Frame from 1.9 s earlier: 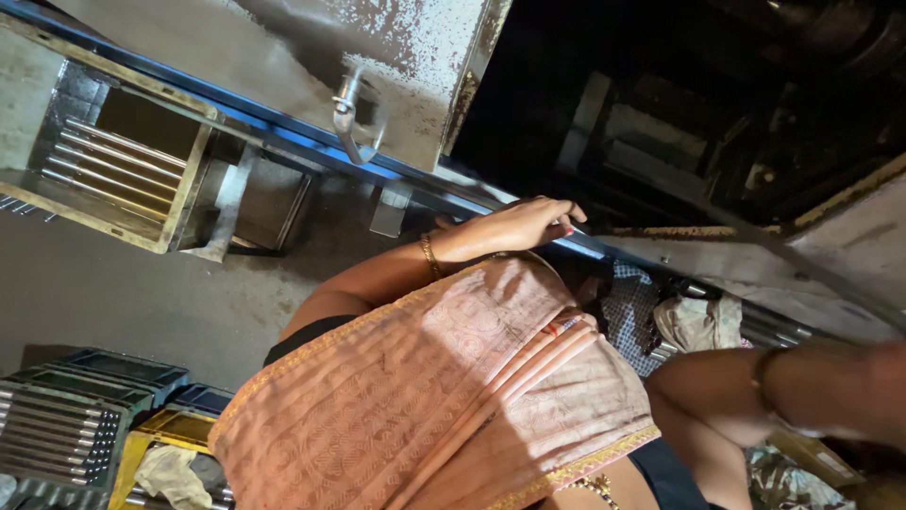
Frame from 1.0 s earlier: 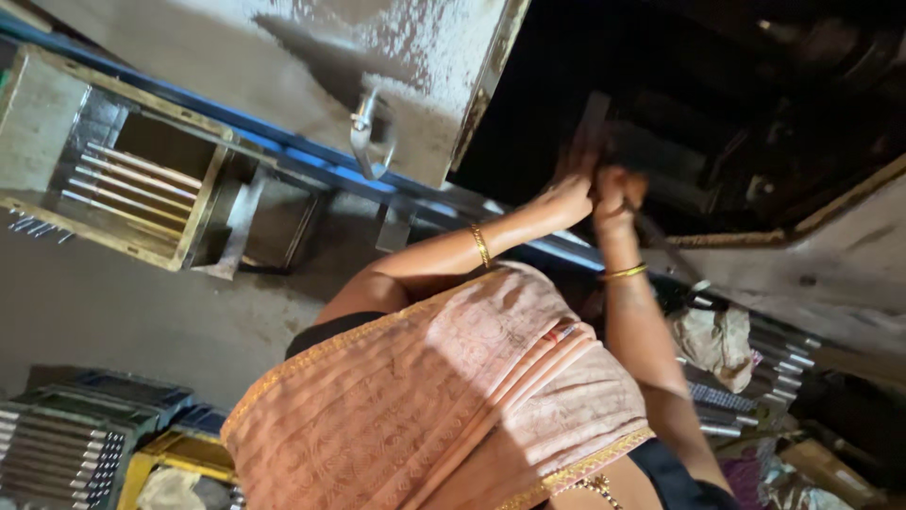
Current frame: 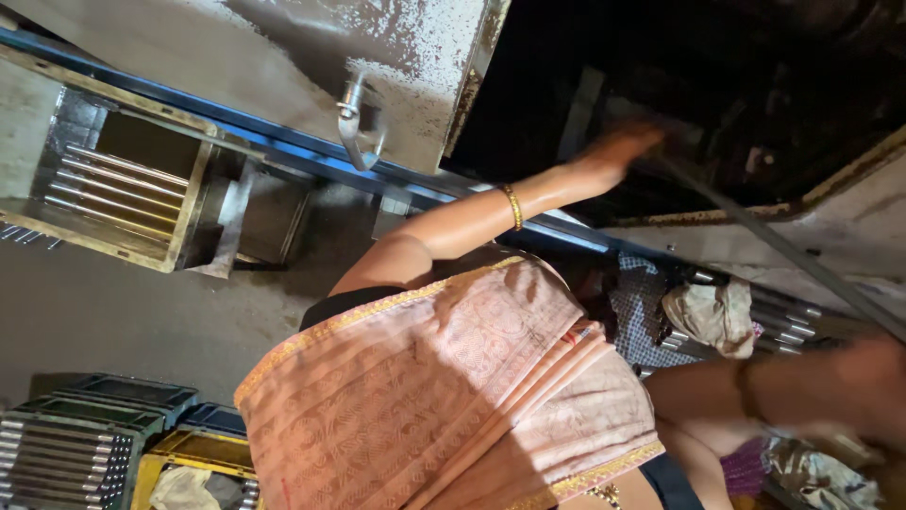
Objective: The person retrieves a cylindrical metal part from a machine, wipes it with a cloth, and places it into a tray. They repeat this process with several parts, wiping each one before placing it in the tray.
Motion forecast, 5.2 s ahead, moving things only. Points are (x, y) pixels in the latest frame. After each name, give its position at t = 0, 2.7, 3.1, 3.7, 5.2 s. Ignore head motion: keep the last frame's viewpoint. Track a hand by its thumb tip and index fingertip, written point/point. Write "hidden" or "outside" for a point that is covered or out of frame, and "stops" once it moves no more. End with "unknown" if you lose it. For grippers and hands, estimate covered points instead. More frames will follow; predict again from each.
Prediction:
long thin metal rod: (786, 248) (708, 480) (715, 407) (725, 318) (742, 268)
left hand: (633, 148)/(674, 130) outside (625, 394)/(640, 381) (557, 378)/(560, 359) (546, 370)/(553, 348)

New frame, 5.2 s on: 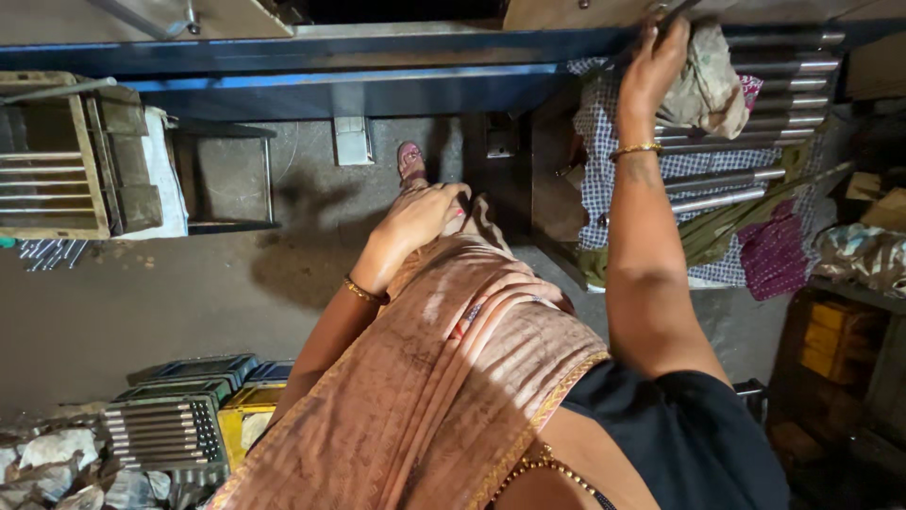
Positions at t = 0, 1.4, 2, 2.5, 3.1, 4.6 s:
long thin metal rod: (677, 13) hidden hidden outside outside hidden
dark steel shaft with bright ends: (708, 180) (708, 180) (688, 191) (674, 186) (526, 126) outside
sliding machine door with metal handle: (156, 17) (156, 17) (156, 17) (156, 17) (156, 17) outside
left hand: (458, 210)/(463, 186) (487, 236)/(496, 209) (442, 245)/(441, 221) (428, 219)/(422, 200) outside outside
right hand: (653, 19)/(667, 13) (694, 179)/(716, 181) (701, 155)/(701, 168) (668, 173)/(662, 169) (510, 140)/(533, 111) outside

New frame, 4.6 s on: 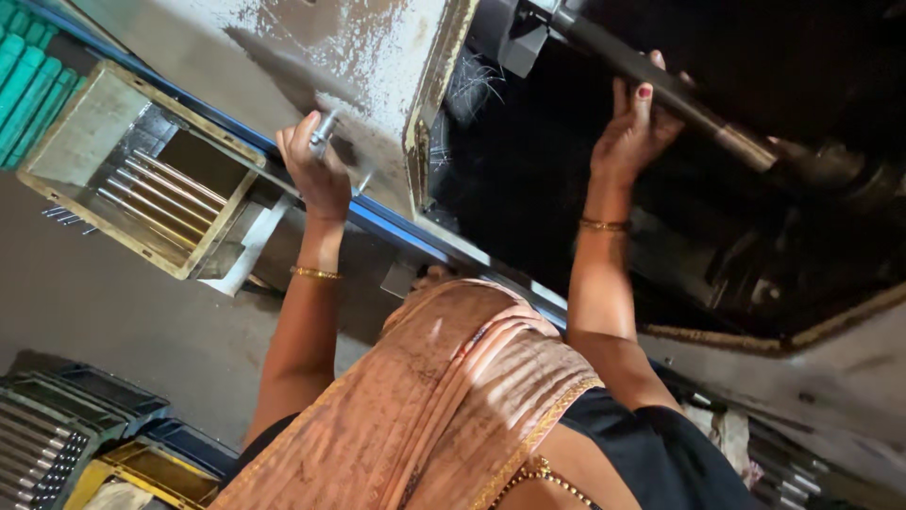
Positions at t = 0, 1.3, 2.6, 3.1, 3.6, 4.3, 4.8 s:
dark steel shaft with bright ends: (665, 89) (653, 67) hidden hidden hidden hidden hidden
sliding machine door with metal handle: (290, 78) (303, 86) hidden (285, 115) (286, 114) (298, 97) (300, 119)
right hand: (645, 90)/(684, 76) (646, 67)/(660, 61) unknown

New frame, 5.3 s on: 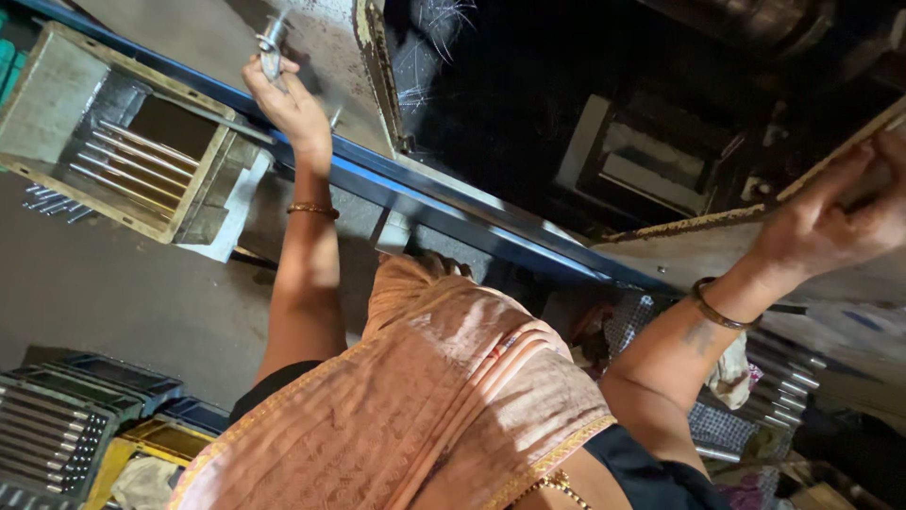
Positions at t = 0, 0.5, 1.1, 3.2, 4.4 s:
sliding machine door with metal handle: (262, 50) (262, 48) (261, 42) (343, 69) (480, 74)
left hand: (286, 71)/(280, 68) (286, 71)/(281, 71) (287, 72)/(279, 67) (416, 131)/(413, 124) (585, 218)/(598, 206)
right hand: (876, 151)/(882, 133) (877, 154)/(877, 139) (873, 152)/(878, 145) outside (791, 248)/(851, 219)

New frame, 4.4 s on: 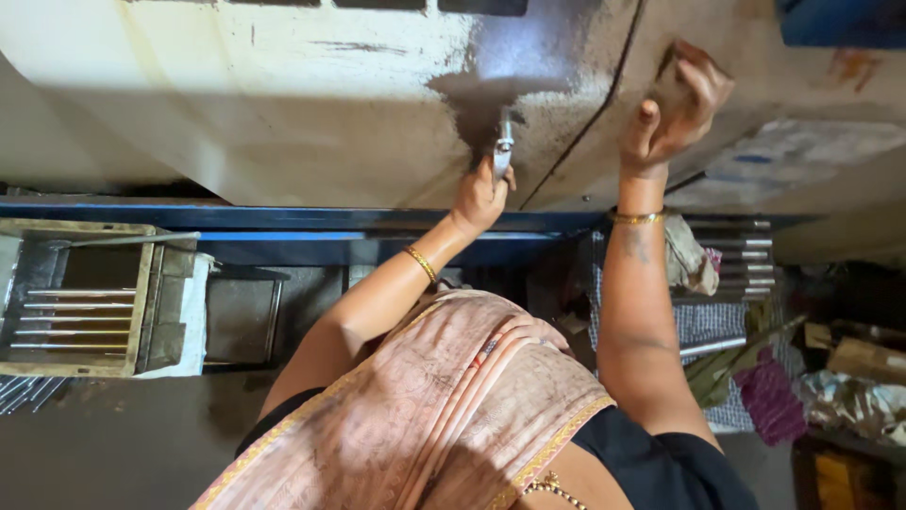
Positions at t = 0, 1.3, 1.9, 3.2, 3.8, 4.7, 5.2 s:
polished steel shaft: (701, 348) (701, 348) (701, 348) (701, 348) (701, 348) (701, 348) (707, 367)
cream and pink wiping cloth: (688, 258) (688, 258) (688, 267) (707, 306) (716, 320) (680, 301) (664, 309)
sliding machine door with metal handle: (354, 92) (307, 134) stops
left hand: (502, 177)/(507, 161) (498, 315)/(516, 304) (611, 282)/(622, 272) (695, 296)/(695, 257) (700, 291)/(701, 277) (656, 271)/(654, 260) (624, 288)/(634, 282)
right hand: (649, 107)/(681, 65) (694, 327)/(654, 281) (683, 277)/(701, 265) (645, 323)/(654, 300) (653, 306)/(669, 281) (668, 335)/(668, 343) (651, 351)/(646, 362)

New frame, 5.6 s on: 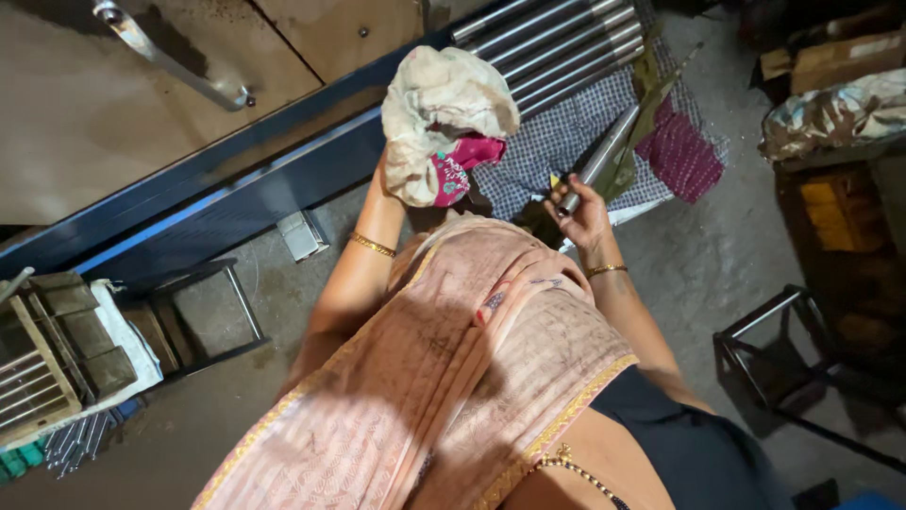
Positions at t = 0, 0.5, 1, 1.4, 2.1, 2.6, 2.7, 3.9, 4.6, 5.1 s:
polished steel shaft: (600, 157) (544, 151) (392, 315) (348, 350) (342, 370) (328, 399) (313, 409) (197, 496) outside (409, 195)
cream and pink wiping cloth: (444, 122) (492, 174) (385, 256) (309, 243) (406, 248) (493, 367) (464, 383) (548, 300) (498, 310) (551, 216)
left hand: (425, 112)/(447, 94) (490, 156)/(502, 149) (366, 223)/(368, 229) (253, 231)/(269, 226) (373, 260)/(392, 219) (473, 352)/(460, 277) (469, 343)/(453, 281) (217, 278)/(247, 298) (319, 319)/(320, 309) (379, 169)/(373, 176)
right hand: (574, 177)/(569, 178) (542, 222)/(554, 194) (447, 296)/(436, 270) (453, 347)/(435, 306) (528, 309)/(473, 290) (519, 331)/(462, 301) (479, 374)/(446, 315) (543, 339)/(528, 291) (493, 333)/(462, 295) (552, 212)/(534, 185)

